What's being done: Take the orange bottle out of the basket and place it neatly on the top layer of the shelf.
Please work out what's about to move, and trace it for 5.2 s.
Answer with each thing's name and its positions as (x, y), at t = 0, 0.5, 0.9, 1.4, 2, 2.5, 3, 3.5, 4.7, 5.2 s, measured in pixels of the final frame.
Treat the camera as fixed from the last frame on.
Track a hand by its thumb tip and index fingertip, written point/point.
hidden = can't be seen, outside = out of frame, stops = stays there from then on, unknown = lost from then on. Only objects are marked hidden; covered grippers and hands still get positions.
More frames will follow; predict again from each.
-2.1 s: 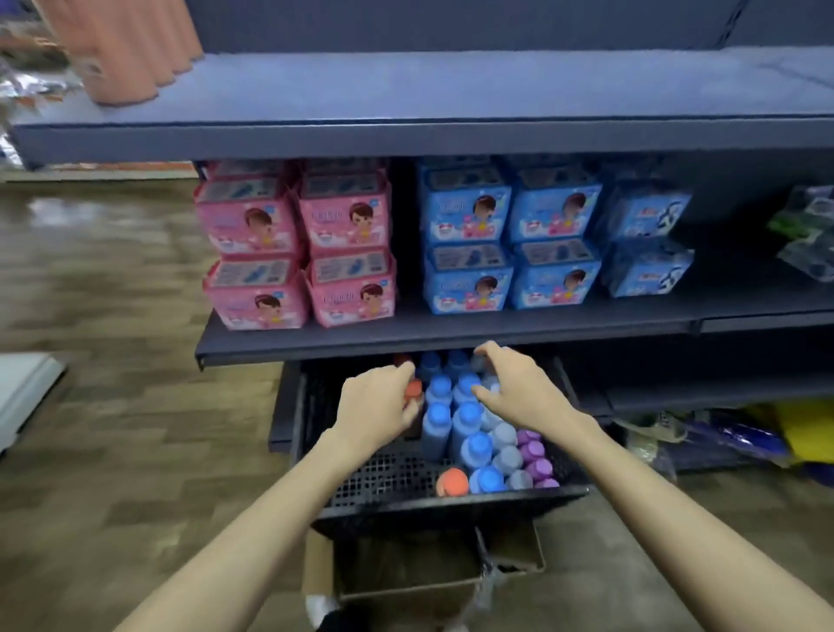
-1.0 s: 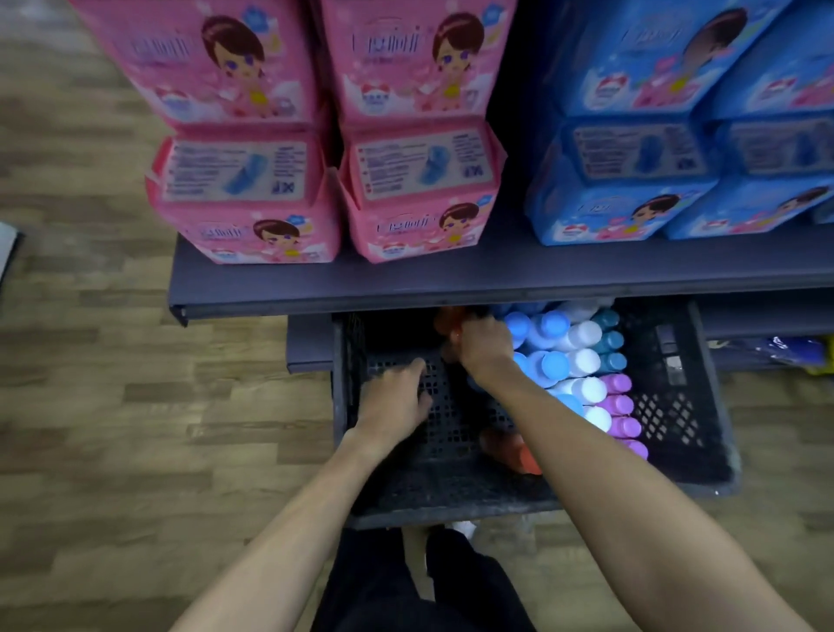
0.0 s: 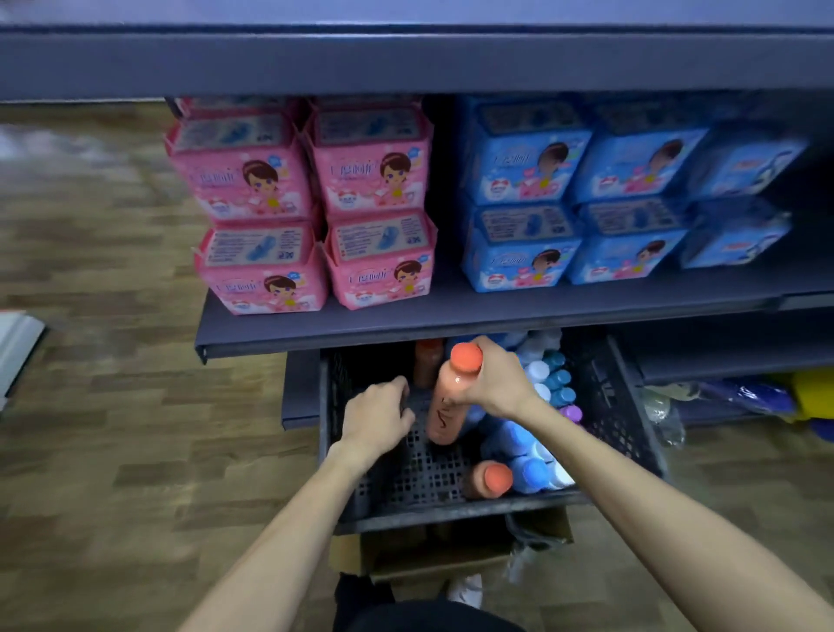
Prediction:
orange shampoo bottle: (452, 395) (496, 355) (549, 190) outside outside outside outside outside outside outside
left hand: (411, 406)/(405, 392) (447, 346)/(437, 326) (490, 182)/(465, 173) outside outside outside outside outside outside outside
right hand: (447, 394)/(468, 365) (486, 366)/(490, 300) (560, 149)/(558, 59) unknown

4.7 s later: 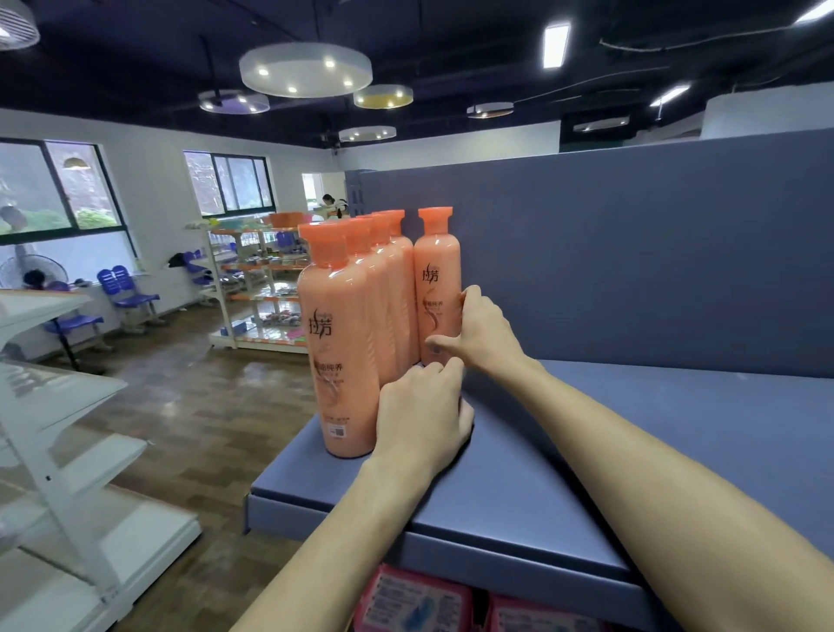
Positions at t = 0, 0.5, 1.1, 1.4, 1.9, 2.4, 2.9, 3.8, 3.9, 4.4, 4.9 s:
left hand: (455, 398)/(449, 388) (458, 395)/(452, 385) (488, 520)/(475, 507) outside outside outside outside outside outside outside outside
right hand: (426, 343)/(461, 311) (452, 324)/(487, 306) (533, 449)/(550, 417) outside outside outside outside outside outside outside outside

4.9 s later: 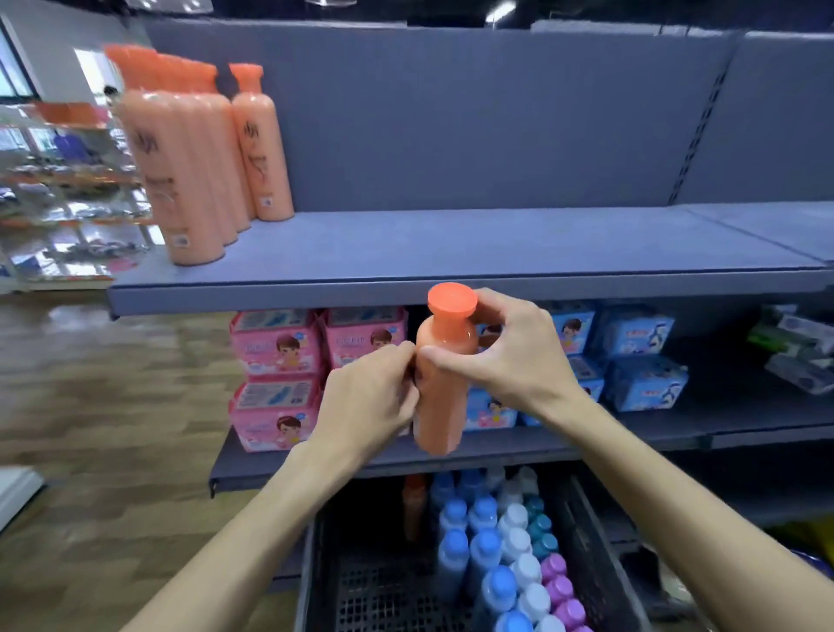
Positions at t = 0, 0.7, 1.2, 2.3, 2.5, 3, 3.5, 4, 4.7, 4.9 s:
orange shampoo bottle: (444, 370) (417, 172) (402, 164) (322, 166) (292, 161) (259, 147) (257, 148) (256, 151) stops
left hand: (412, 386)/(408, 376) (373, 179)/(375, 161) (364, 185)/(356, 174) (284, 225)/(279, 216) (274, 230)/(262, 224) (266, 222)/(260, 216) (269, 221)/(267, 210) (269, 227)/(262, 218) (308, 230)/(301, 217) (343, 244)/(340, 231)
right hand: (425, 351)/(442, 318) (388, 99)/(407, 84) (363, 83)/(406, 87) (317, 220)/(337, 190) (282, 216)/(309, 189) (260, 200)/(282, 187) (253, 199)/(273, 182) (253, 201)/(276, 188) (347, 204)/(353, 164) (393, 215)/(399, 179)

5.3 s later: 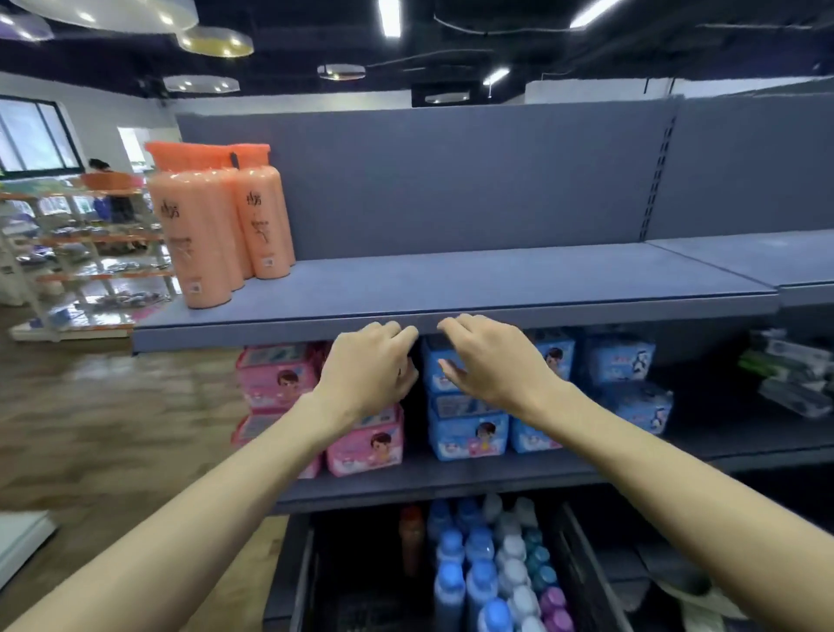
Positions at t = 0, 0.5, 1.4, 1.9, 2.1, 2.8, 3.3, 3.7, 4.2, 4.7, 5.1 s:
orange shampoo bottle: (410, 538) (410, 538) (410, 538) (403, 546) (402, 554) (399, 552) (415, 562) (428, 516) (456, 436) (437, 290) (392, 229)
left hand: (402, 369)/(397, 356) (431, 521)/(430, 498) (389, 600)/(388, 561) (369, 589)/(377, 556) (379, 582)/(383, 549) (376, 585)/(382, 555) (384, 595)/(383, 561) (410, 555)/(403, 532) (431, 451)/(427, 434) (401, 299)/(403, 289) (358, 227)/(353, 224)
right hand: (442, 362)/(451, 341) (490, 524)/(491, 482) (406, 576)/(409, 532) (398, 536)/(411, 536) (396, 545)/(407, 547) (396, 543)/(401, 542) (415, 576)/(417, 531) (424, 528)/(424, 466) (455, 433)/(448, 362) (437, 267)/(427, 197) (385, 192)/(376, 124)

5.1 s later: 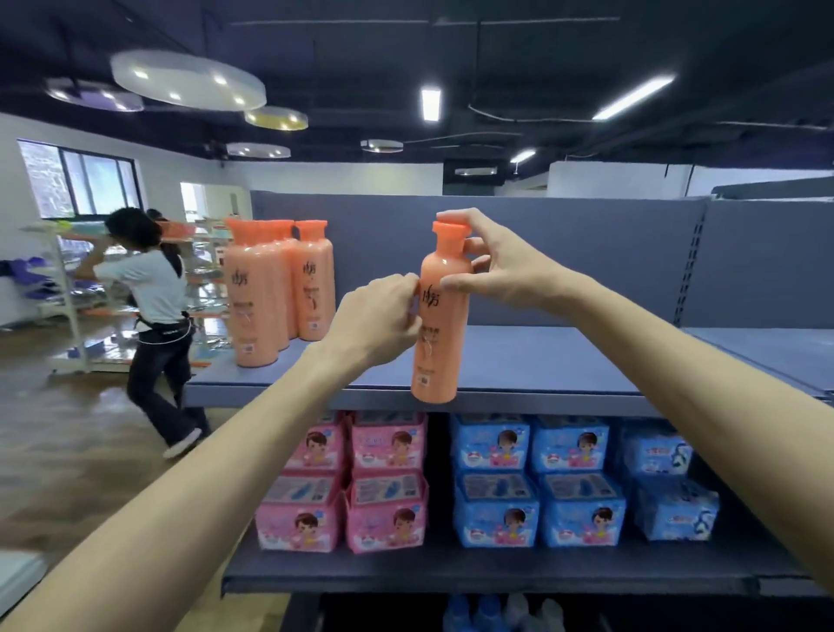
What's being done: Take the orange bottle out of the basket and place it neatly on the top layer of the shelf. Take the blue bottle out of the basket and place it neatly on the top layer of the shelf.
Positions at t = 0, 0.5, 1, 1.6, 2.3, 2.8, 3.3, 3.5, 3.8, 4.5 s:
orange shampoo bottle: (442, 313) (434, 312) (409, 306) (334, 294) (314, 288) (314, 289) (307, 292) stops
left hand: (410, 308)/(405, 305) (396, 316)/(402, 301) (359, 331)/(364, 312) (284, 340)/(287, 327) (284, 341)/(289, 328) (285, 344)/(288, 333) (317, 357)/(321, 338) (342, 371)/(346, 351) (363, 428)/(363, 406) (454, 624)/(457, 598)
right hand: (441, 282)/(437, 223) (414, 350)/(436, 304) (392, 345)/(411, 312) (318, 334)/(332, 304) (292, 331)/(306, 306) (288, 331)/(311, 309) (331, 344)/(342, 312) (351, 358)/(355, 326) (385, 411)/(384, 375) outside/(504, 592)

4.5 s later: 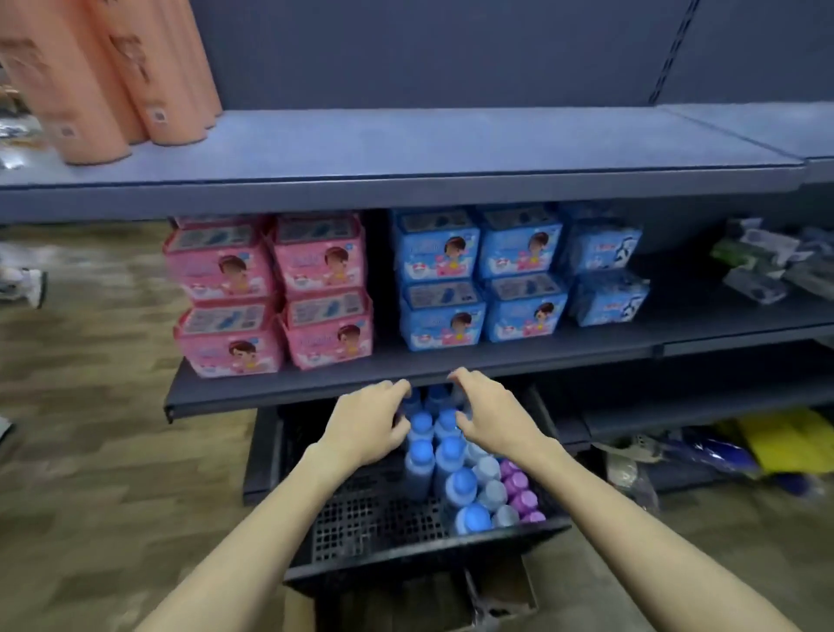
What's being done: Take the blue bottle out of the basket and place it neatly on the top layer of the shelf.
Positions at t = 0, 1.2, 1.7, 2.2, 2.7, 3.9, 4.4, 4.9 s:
blue shampoo bottle: (418, 469) (401, 476) (398, 475) (401, 434) (388, 385) outside (298, 5) (310, 6)
left hand: (405, 414)/(407, 394) (367, 492)/(368, 482) (360, 492)/(362, 481) (365, 467)/(367, 454) (364, 423)/(365, 401) (216, 44)/(216, 3) (246, 90)/(249, 62) (251, 106)/(256, 80)
right hand: (456, 414)/(451, 383) (406, 491)/(411, 453) (396, 488)/(411, 454) (401, 448)/(419, 419) (384, 390)/(398, 352) outside (298, 108)/(348, 63) (318, 129)/(349, 88)

